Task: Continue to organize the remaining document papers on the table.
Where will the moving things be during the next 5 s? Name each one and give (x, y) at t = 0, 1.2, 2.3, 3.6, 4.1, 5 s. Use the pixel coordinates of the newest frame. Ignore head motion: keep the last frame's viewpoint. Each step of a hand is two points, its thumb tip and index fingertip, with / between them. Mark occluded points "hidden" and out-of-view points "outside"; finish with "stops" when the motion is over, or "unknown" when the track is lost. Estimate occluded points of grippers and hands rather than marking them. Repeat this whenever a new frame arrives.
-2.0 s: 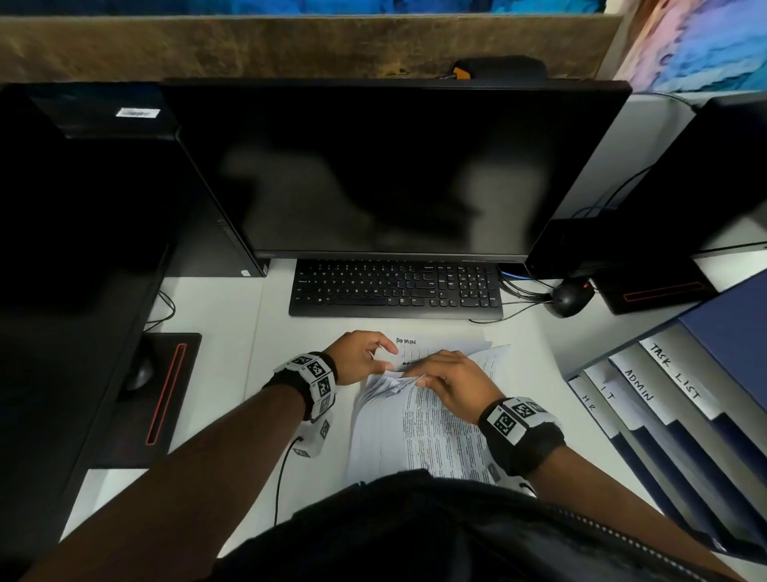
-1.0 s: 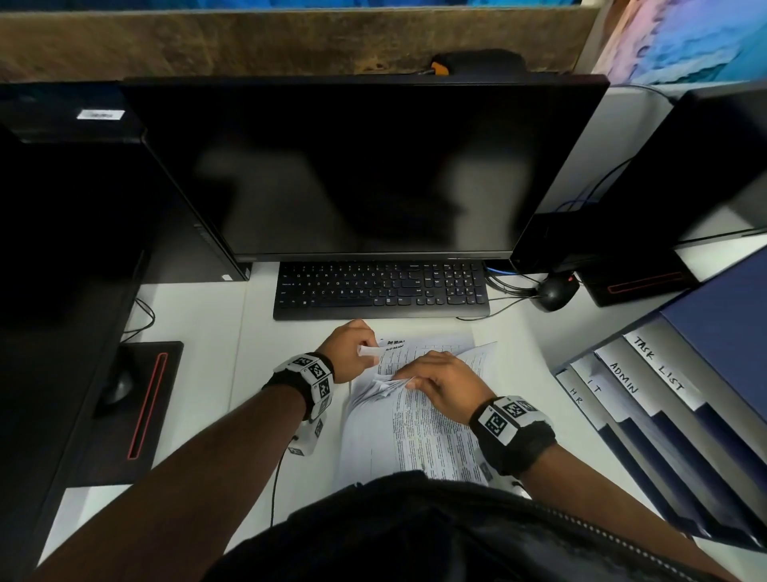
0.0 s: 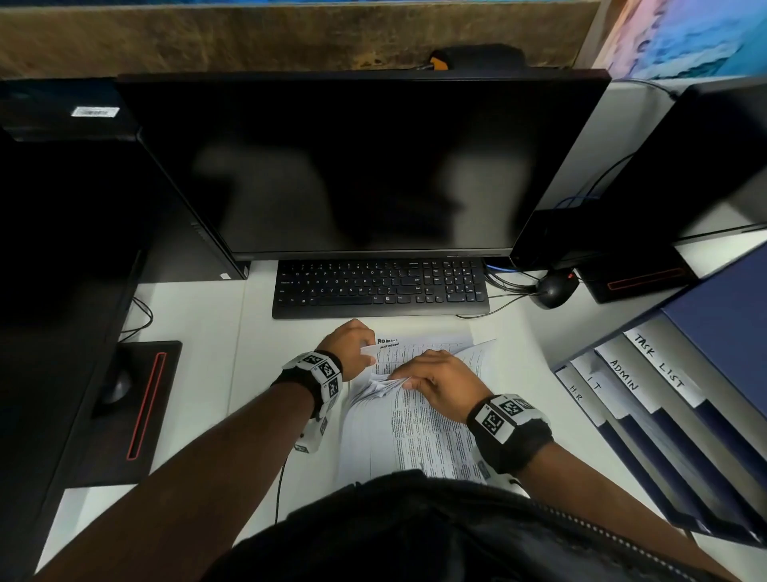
batch of printed papers marked ADMIN: (407, 418) (406, 415) (408, 418) (402, 344) (386, 259) (341, 242)
left hand: (374, 359)/(370, 350) (371, 359)/(369, 349) (351, 382)/(378, 349) (352, 303)/(349, 308) (285, 229)/(300, 228) (256, 211)/(269, 210)
right hand: (403, 380)/(389, 376) (401, 380)/(388, 374) (402, 382)/(387, 377) (412, 361)/(402, 355) (404, 354)/(402, 345) (428, 396)/(412, 390)

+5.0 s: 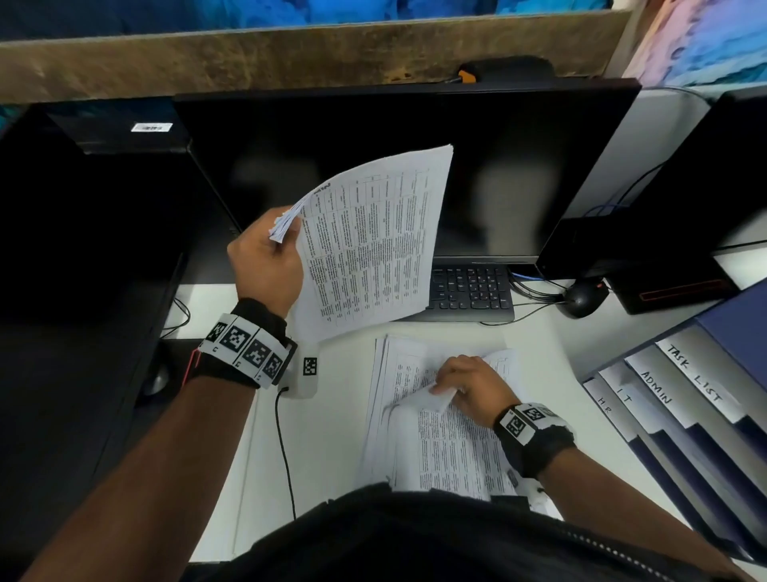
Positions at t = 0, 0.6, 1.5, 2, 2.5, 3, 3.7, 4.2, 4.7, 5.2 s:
batch of printed papers marked ADMIN: (369, 246) (437, 343) (435, 345) (447, 352) (453, 391) (449, 435) (445, 424) stops
left hand: (292, 216)/(303, 215) (399, 282)/(402, 264) (418, 308)/(416, 278) (414, 300)/(413, 276) (409, 351)/(400, 316) (431, 387)/(432, 364) (404, 362)/(407, 352) (396, 356)/(402, 352) (394, 352)/(400, 349) (388, 360)/(399, 339)
right hand: (451, 400)/(434, 394) (474, 338)/(459, 336) (508, 288)/(542, 272) (504, 318)/(493, 313) (502, 372)/(509, 354) (450, 377)/(444, 360) (447, 373)/(442, 366) (441, 380)/(434, 373) (451, 389)/(436, 380) (454, 389)/(437, 379)

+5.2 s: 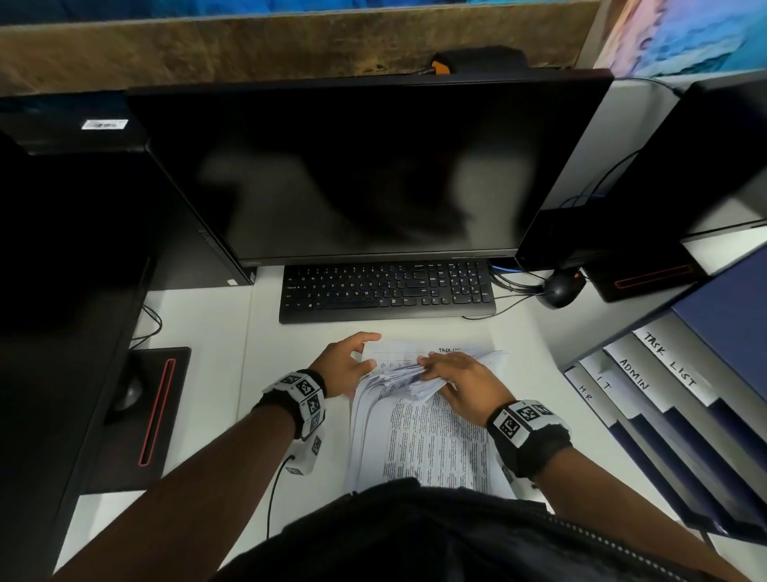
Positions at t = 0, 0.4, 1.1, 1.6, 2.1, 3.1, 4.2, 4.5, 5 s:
left hand: (372, 361)/(382, 338) (383, 363)/(389, 355) (378, 356)/(387, 348) (381, 355)/(379, 346) (401, 372)/(407, 365) (399, 352)/(412, 334) (409, 361)/(411, 356) (396, 357)/(404, 344) (405, 362)/(401, 360)
right hand: (439, 386)/(422, 377) (440, 384)/(423, 376) (433, 380)/(419, 372) (424, 368)/(419, 360) (427, 365)/(425, 359) (435, 358)/(430, 330) (433, 357)/(435, 360) (437, 381)/(440, 381) (427, 373)/(417, 348)

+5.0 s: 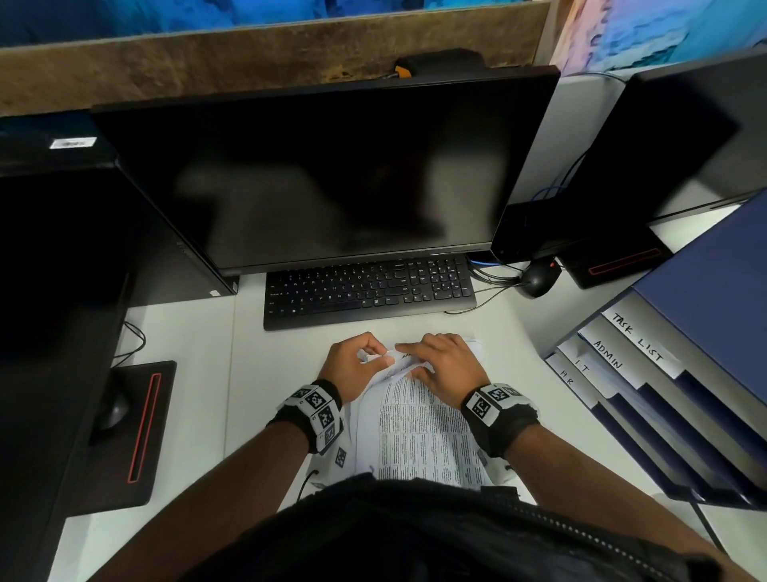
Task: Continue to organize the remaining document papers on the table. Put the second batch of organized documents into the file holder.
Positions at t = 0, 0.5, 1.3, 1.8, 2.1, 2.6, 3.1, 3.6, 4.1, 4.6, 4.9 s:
batch of printed papers marked ADMIN: (415, 420) (415, 420) (421, 419) (421, 419) (420, 420) (423, 419) (422, 419) (422, 433) (415, 404) (415, 364) (416, 328)
left hand: (388, 359)/(384, 357) (373, 356)/(385, 346) (384, 355)/(379, 352) (387, 359)/(375, 355) (370, 364)/(379, 347) (384, 362)/(379, 357) (361, 368)/(369, 345) (400, 409)/(403, 379) (379, 370)/(385, 359) (356, 305)/(352, 302) (387, 323)/(371, 305)
right hand: (411, 368)/(400, 344) (418, 378)/(415, 371) (430, 376)/(419, 375) (413, 376)/(408, 372) (422, 369)/(410, 361) (417, 372)/(399, 345) (434, 381)/(420, 375) (428, 391)/(415, 382) (427, 354)/(449, 314) (459, 327)/(457, 312) (462, 312)/(479, 291)

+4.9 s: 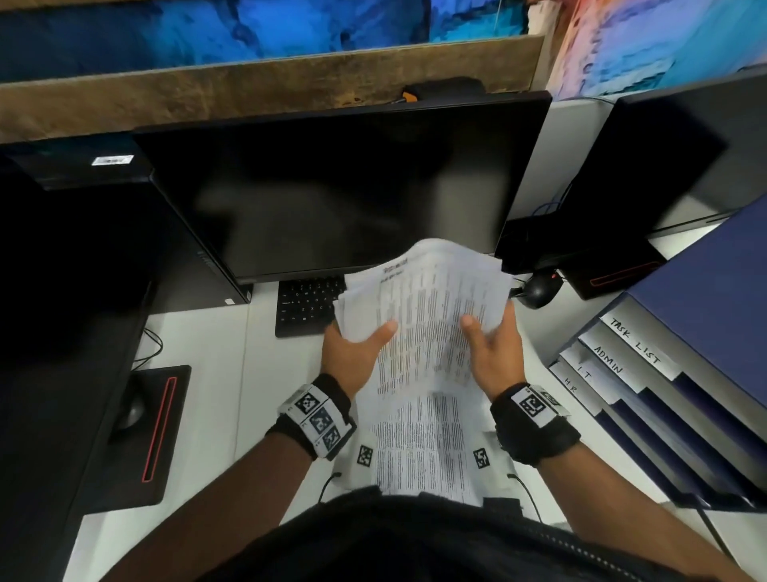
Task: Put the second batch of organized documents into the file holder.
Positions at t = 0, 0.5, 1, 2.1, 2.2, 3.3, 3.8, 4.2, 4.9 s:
batch of printed papers marked ADMIN: (422, 330) (450, 388) (451, 353) (517, 432) (524, 433) (604, 411) (642, 415) (656, 406) (656, 387)
left hand: (395, 324)/(379, 308) (388, 387)/(399, 378) (395, 394)/(390, 389) (471, 374)/(489, 364) (471, 377)/(488, 369) (553, 400)/(559, 377) (605, 403)/(606, 408) (624, 391)/(611, 395) (584, 394)/(583, 380)
right hand: (465, 315)/(481, 295) (481, 372)/(502, 360) (481, 369)/(489, 369) (579, 393)/(589, 361) (612, 407)/(642, 371) (712, 455)/(687, 455) (704, 487)/(686, 496) (722, 477)/(699, 478) (696, 420)/(658, 415)

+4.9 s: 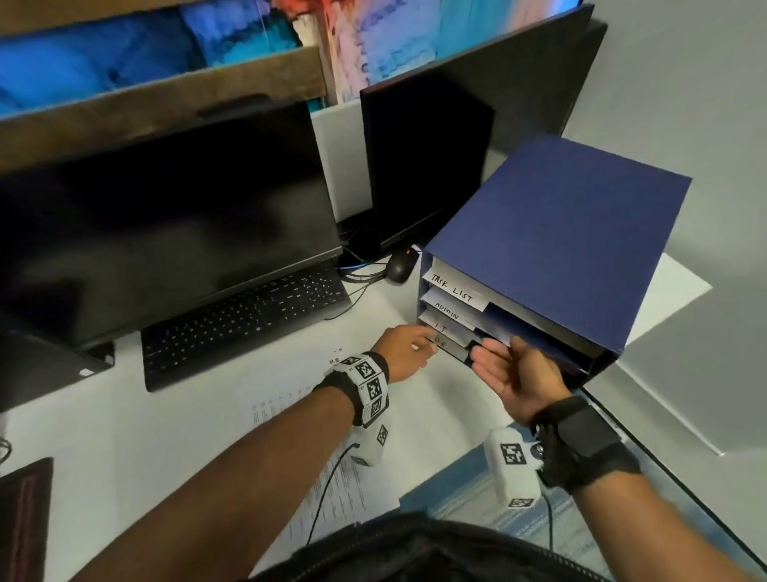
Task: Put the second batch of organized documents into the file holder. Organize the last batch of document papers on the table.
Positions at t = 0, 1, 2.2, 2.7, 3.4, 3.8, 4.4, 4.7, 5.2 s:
stack of printed papers marked HR and TASK LIST: (312, 444) (312, 444) (284, 435) (280, 432) (289, 427) (281, 429) (288, 427) stops
left hand: (429, 346)/(431, 334) (248, 406)/(236, 378) (242, 402)/(238, 383) (251, 404)/(250, 404) (253, 395)/(251, 380) (256, 398)/(261, 404) (253, 390)/(248, 376) (251, 389)/(252, 387) (266, 400)/(268, 393)
right hand: (507, 337)/(479, 343) (307, 383)/(300, 370) (272, 414)/(266, 410) (272, 417)/(264, 416) (276, 411)/(265, 410) (278, 403)/(266, 402) (278, 400)/(272, 399) stops

